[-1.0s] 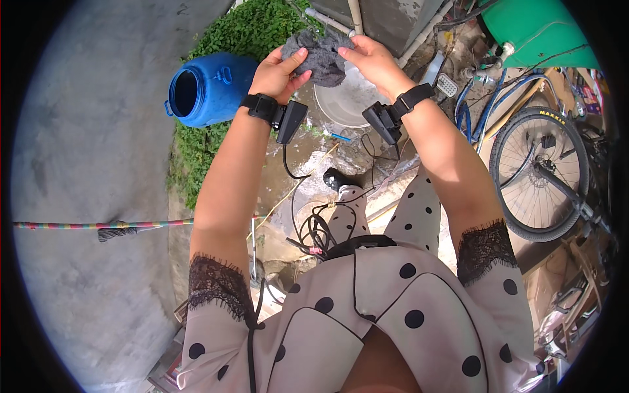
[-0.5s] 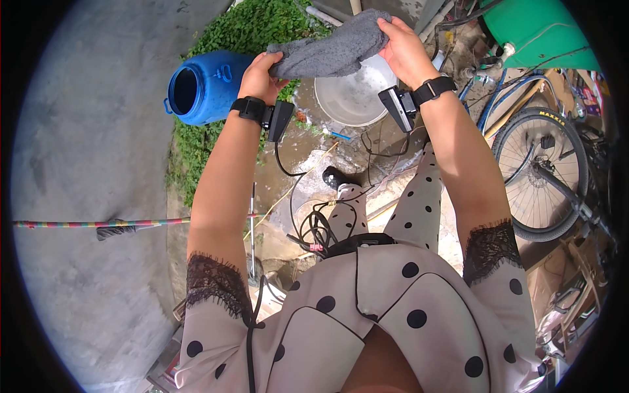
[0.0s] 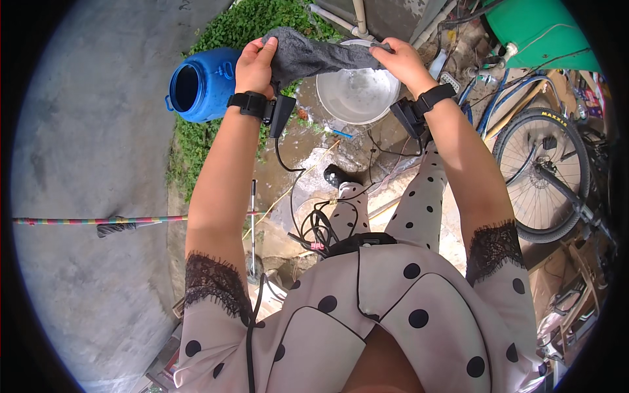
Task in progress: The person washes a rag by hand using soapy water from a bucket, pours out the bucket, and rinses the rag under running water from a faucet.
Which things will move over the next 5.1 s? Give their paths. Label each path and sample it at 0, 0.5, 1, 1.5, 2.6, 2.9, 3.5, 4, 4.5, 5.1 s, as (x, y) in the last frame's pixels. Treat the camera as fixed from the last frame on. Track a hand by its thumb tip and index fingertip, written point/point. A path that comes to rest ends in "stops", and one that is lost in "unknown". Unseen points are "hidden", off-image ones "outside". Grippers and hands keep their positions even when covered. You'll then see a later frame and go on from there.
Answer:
gray rag: (319, 56) (316, 57) (323, 58) (336, 50) (330, 45) (331, 52) (338, 61) (335, 71) (312, 53) (333, 53)
left hand: (273, 39)/(273, 37) (302, 32)/(302, 27) (309, 44)/(316, 44) (297, 24)/(302, 23) (309, 43)/(321, 35) (321, 46)/(334, 44) (317, 44)/(348, 52) (329, 62)/(327, 61) (298, 41)/(294, 43) (310, 52)/(308, 52)
right hand: (370, 53)/(375, 46) (331, 53)/(342, 54) (342, 27)/(340, 27) (352, 38)/(360, 21) (352, 31)/(352, 29) (321, 50)/(345, 33) (322, 60)/(344, 47) (335, 61)/(336, 63) (343, 55)/(349, 60) (351, 39)/(358, 34)

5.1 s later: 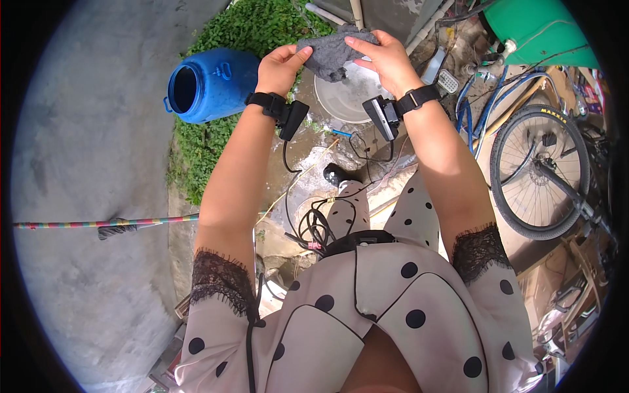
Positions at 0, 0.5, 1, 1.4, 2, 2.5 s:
gray rag: (332, 52) (332, 37) (333, 53) (328, 57) (339, 67) (330, 80)
left hand: (309, 51)/(307, 51) (284, 12)/(279, 22) (313, 40)/(336, 43) (301, 39)/(327, 40) (315, 53)/(334, 61) (315, 62)/(331, 64)
right hand: (349, 39)/(357, 33) (364, 17)/(368, 11) (355, 38)/(344, 22) (357, 42)/(362, 48) (316, 85)/(317, 64) (337, 70)/(342, 70)

